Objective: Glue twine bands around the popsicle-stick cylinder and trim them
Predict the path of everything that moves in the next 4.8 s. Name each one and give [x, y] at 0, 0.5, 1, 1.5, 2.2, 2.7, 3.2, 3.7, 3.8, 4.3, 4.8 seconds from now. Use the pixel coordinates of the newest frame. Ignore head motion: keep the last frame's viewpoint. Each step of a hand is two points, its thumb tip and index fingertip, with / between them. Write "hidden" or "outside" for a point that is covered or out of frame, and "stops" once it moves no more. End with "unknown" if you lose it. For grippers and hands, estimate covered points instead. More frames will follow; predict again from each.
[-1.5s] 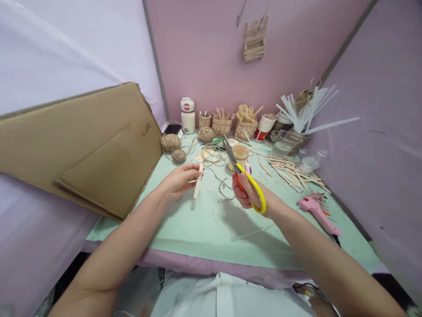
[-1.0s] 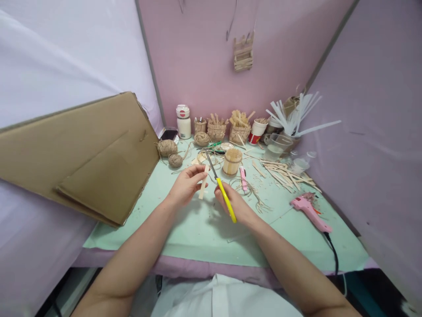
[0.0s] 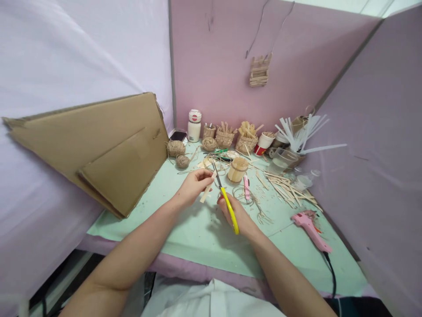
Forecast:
yellow-handled scissors: [225, 195] [227, 197] [237, 208] [245, 217] [253, 229] [263, 223] [255, 216] [254, 218] [253, 218] stops
wooden popsicle stick: [208, 188] [209, 191] [212, 199] [215, 205] [214, 209] [214, 212] [217, 204] [217, 202] [217, 202] [218, 205] [218, 206]
left hand: [217, 178]/[214, 178] [219, 181]/[216, 181] [225, 190]/[223, 189] [228, 199]/[229, 197] [231, 208]/[232, 207] [231, 213]/[229, 212] [231, 198]/[230, 202] [231, 195]/[231, 199] [231, 196]/[231, 200] [233, 199]/[232, 204] [233, 201]/[233, 206]
right hand: [218, 198]/[221, 206] [220, 199]/[225, 209] [231, 213]/[238, 221] [239, 226]/[249, 232] [251, 241]/[260, 245] [257, 235]/[268, 243] [251, 222]/[254, 233] [247, 227]/[254, 234] [246, 228]/[254, 235] [245, 232]/[253, 236] [244, 233]/[253, 238]

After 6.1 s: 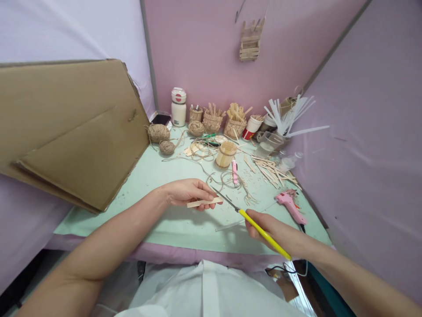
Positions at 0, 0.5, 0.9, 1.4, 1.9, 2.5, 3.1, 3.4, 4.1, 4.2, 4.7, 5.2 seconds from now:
yellow-handled scissors: [244, 215] [242, 200] [241, 198] [235, 196] [234, 195] [228, 195] [229, 195] [231, 196] [226, 194] stops
wooden popsicle stick: [204, 203] [204, 190] [203, 187] [203, 182] [203, 180] [202, 185] [202, 187] [201, 188] [202, 184] [201, 186] [205, 190] [205, 191]
left hand: [217, 200]/[220, 203] [216, 183]/[220, 188] [213, 178]/[218, 182] [214, 172]/[215, 175] [213, 174]/[211, 173] [208, 177]/[206, 177] [210, 180]/[210, 179] [213, 182]/[212, 183] [211, 176]/[207, 177] [211, 176]/[207, 178] [212, 179]/[208, 180] [212, 180]/[209, 181]
right hand: [245, 227]/[255, 232] [240, 206]/[241, 217] [236, 205]/[237, 215] [230, 203]/[233, 213] [230, 200]/[231, 212] [221, 204]/[229, 212] [220, 204]/[231, 209] [225, 205]/[233, 212] [219, 202]/[229, 210] [220, 201]/[227, 209] [219, 202]/[225, 210] [216, 203]/[223, 210]

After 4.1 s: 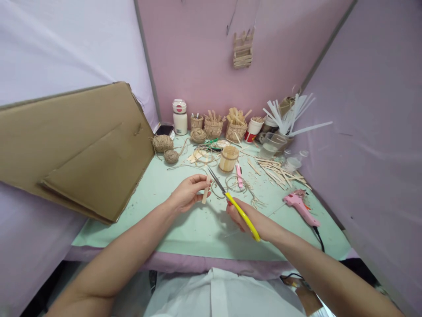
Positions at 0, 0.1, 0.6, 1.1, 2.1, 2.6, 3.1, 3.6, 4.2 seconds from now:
wooden popsicle stick: [206, 190] [206, 192] [210, 196] [210, 197] [212, 199] [210, 197] [209, 200] stops
left hand: [215, 182]/[211, 183] [214, 182]/[211, 184] [216, 185]/[212, 185] [216, 186]/[213, 187] [217, 187]/[213, 187] [217, 187]/[214, 187] [218, 189]/[216, 189] stops

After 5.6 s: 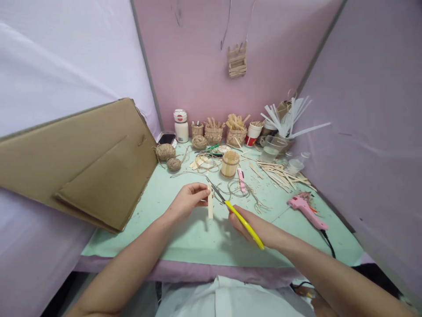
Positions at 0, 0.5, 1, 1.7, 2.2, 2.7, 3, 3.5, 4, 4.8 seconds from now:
yellow-handled scissors: [231, 208] [224, 212] [224, 212] [225, 213] [226, 213] [226, 214] [225, 211] [235, 205] [268, 197] [235, 176]
wooden popsicle stick: [210, 201] [205, 211] [206, 212] [207, 212] [208, 213] [208, 214] [207, 213] [191, 216] [193, 210] [204, 182]
left hand: [212, 190]/[211, 192] [208, 198]/[205, 201] [209, 199]/[207, 203] [209, 199]/[207, 204] [211, 200]/[208, 205] [211, 202]/[209, 205] [209, 202]/[208, 205] [195, 203]/[192, 205] [196, 201]/[194, 198] [208, 175]/[206, 173]
right hand: [224, 219]/[236, 224] [218, 224]/[234, 229] [216, 223]/[234, 231] [216, 226]/[234, 230] [217, 224]/[236, 230] [214, 215]/[235, 232] [215, 214]/[235, 231] [228, 205]/[244, 228] [251, 214]/[257, 214] [225, 185]/[228, 182]

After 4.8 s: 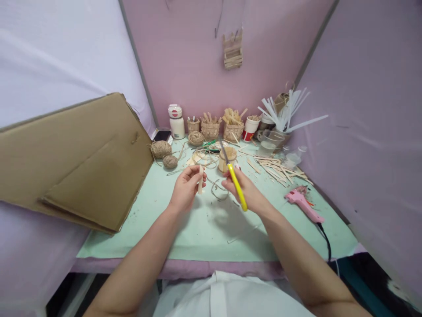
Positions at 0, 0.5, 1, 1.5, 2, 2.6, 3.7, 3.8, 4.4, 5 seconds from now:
yellow-handled scissors: [232, 173] [216, 187] [224, 196] [233, 207] [235, 209] [235, 211] [240, 216] [241, 217] [247, 224] [254, 234]
wooden popsicle stick: [200, 180] [195, 182] [201, 192] [213, 205] [216, 205] [221, 209] [221, 212] [222, 213] [219, 219] [213, 223]
left hand: [205, 172]/[203, 170] [201, 175]/[199, 174] [209, 182]/[206, 183] [221, 192]/[216, 194] [221, 193]/[217, 197] [223, 195]/[218, 196] [227, 201]/[221, 201] [227, 202]/[222, 202] [227, 208]/[224, 207] [228, 213]/[225, 217]
right hand: [222, 182]/[225, 178] [209, 196]/[217, 193] [216, 206]/[227, 211] [226, 217]/[233, 225] [227, 219]/[235, 227] [227, 221]/[236, 229] [233, 225]/[245, 234] [234, 224]/[247, 235] [242, 232]/[255, 243] [251, 247]/[269, 255]

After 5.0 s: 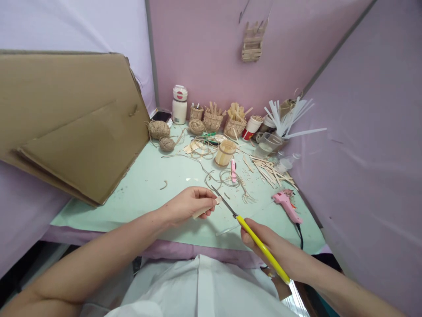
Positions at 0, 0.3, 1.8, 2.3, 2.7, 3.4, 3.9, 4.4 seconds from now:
yellow-handled scissors: [243, 224] [245, 226] [243, 208] [240, 208] [238, 210] [238, 213] stops
wooden popsicle stick: [205, 209] [215, 203] [210, 187] [207, 190] [214, 199] [220, 203] [223, 204] [225, 204]
left hand: [222, 201]/[217, 205] [221, 203]/[217, 207] [218, 187]/[219, 193] [213, 182]/[217, 186] [221, 190]/[218, 189] [226, 194]/[220, 194] [229, 194]/[222, 195] [231, 195]/[224, 195]
right hand: [239, 234]/[254, 243] [243, 233]/[256, 247] [240, 212]/[241, 225] [235, 213]/[237, 225] [233, 216]/[238, 227] [236, 218]/[243, 231] stops

